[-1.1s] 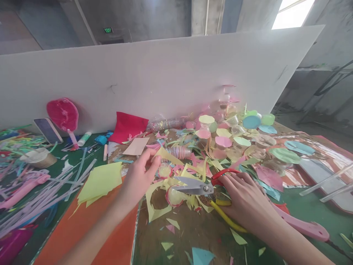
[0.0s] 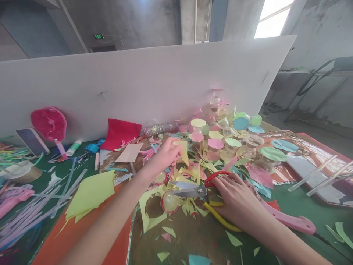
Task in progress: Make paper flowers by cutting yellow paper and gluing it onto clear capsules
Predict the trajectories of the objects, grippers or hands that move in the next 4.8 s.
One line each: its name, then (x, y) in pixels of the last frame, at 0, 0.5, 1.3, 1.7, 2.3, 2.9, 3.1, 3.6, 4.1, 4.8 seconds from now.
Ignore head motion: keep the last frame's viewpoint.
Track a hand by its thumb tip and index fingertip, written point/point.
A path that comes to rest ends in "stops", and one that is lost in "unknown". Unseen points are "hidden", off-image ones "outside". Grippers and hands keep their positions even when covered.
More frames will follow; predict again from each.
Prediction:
scissors with red and yellow handles: (208, 195) (208, 195) (208, 197) (210, 195) (215, 189) (216, 195) (212, 192) (209, 191) (213, 200) (217, 197)
clear capsule with yellow paper disc: (160, 177) (160, 177) (160, 177) (160, 177) (159, 177) (164, 176) (170, 173) (171, 170) (189, 190) (198, 199)
yellow paper offcut: (183, 151) (190, 148) (189, 159) stops
left hand: (183, 146)/(181, 145) (190, 140)/(184, 126) (179, 154)/(177, 142) (164, 167)/(163, 158) (159, 170)/(161, 165) (166, 172)/(165, 168) (165, 168)/(171, 169) (164, 168)/(170, 168) (184, 182)/(193, 180) (194, 189)/(201, 191)
right hand: (206, 198)/(211, 188) (208, 201)/(212, 190) (211, 202)/(212, 190) (210, 199)/(213, 186) (213, 190)/(217, 182) (209, 197)/(219, 197) (208, 197)/(214, 191) (210, 197)/(209, 186) (210, 195)/(203, 188) (207, 195)/(205, 201)

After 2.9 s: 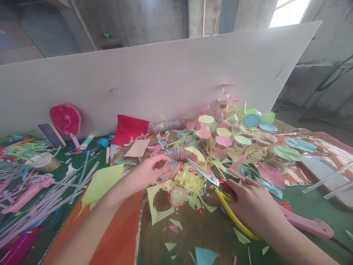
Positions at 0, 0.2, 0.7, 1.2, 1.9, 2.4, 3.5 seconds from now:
scissors with red and yellow handles: (223, 191) (219, 188) (215, 187) (220, 196) (224, 193) stops
clear capsule with yellow paper disc: (172, 170) (177, 167) (178, 165) (197, 184) (205, 194) (206, 190) (210, 194)
left hand: (173, 167)/(172, 163) (173, 162)/(178, 164) (172, 162)/(178, 163) (192, 176)/(200, 175) (202, 184)/(208, 186) (201, 181)/(208, 185) (205, 183)/(210, 189)
right hand: (216, 193)/(226, 194) (214, 193)/(220, 187) (216, 193)/(215, 182) (218, 190)/(210, 183) (214, 190)/(212, 196) (216, 184)/(217, 195) (219, 182)/(224, 192)

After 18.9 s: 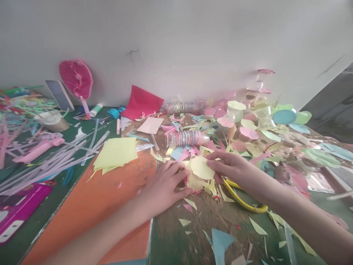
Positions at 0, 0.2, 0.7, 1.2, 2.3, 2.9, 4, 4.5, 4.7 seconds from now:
clear capsule with yellow paper disc: (202, 169) (201, 169) (201, 170) (201, 169) (198, 174) (198, 174) stops
left hand: (192, 190)/(192, 184) (193, 190)/(193, 182) (192, 190)/(193, 182) (191, 190)/(187, 186) (191, 191)/(189, 187) (190, 191)/(187, 188) (191, 189)/(185, 190) (192, 190)/(190, 185) (193, 192)/(192, 183)
right hand: (205, 161)/(207, 169) (203, 161)/(204, 168) (202, 164)/(205, 169) (201, 174)/(193, 163) (199, 181)/(187, 169) (198, 180)/(186, 167) (200, 182)/(186, 170) (199, 186)/(185, 168) (200, 188)/(188, 171)

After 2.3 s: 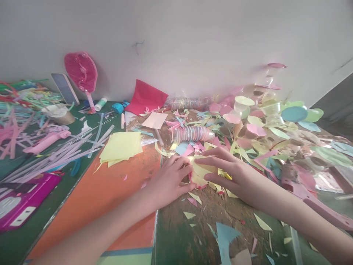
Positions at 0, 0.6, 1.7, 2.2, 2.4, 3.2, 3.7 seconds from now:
clear capsule with yellow paper disc: (204, 168) (204, 168) (206, 167) (205, 168) (207, 170) (172, 127) (186, 91)
clear capsule with pink rim: (198, 179) (198, 178) (199, 178) (197, 179) (198, 180) (179, 141) (185, 103)
left hand: (196, 185)/(193, 181) (195, 185)/(191, 182) (196, 183)/(190, 184) (197, 185)/(195, 180) (198, 186)/(196, 178) (178, 147)/(172, 147) (188, 105)/(181, 104)
right hand: (205, 175)/(193, 163) (205, 174)/(192, 161) (207, 176)/(192, 163) (206, 180)/(191, 162) (207, 182)/(194, 165) (241, 198)/(232, 182) (243, 195)/(234, 186)

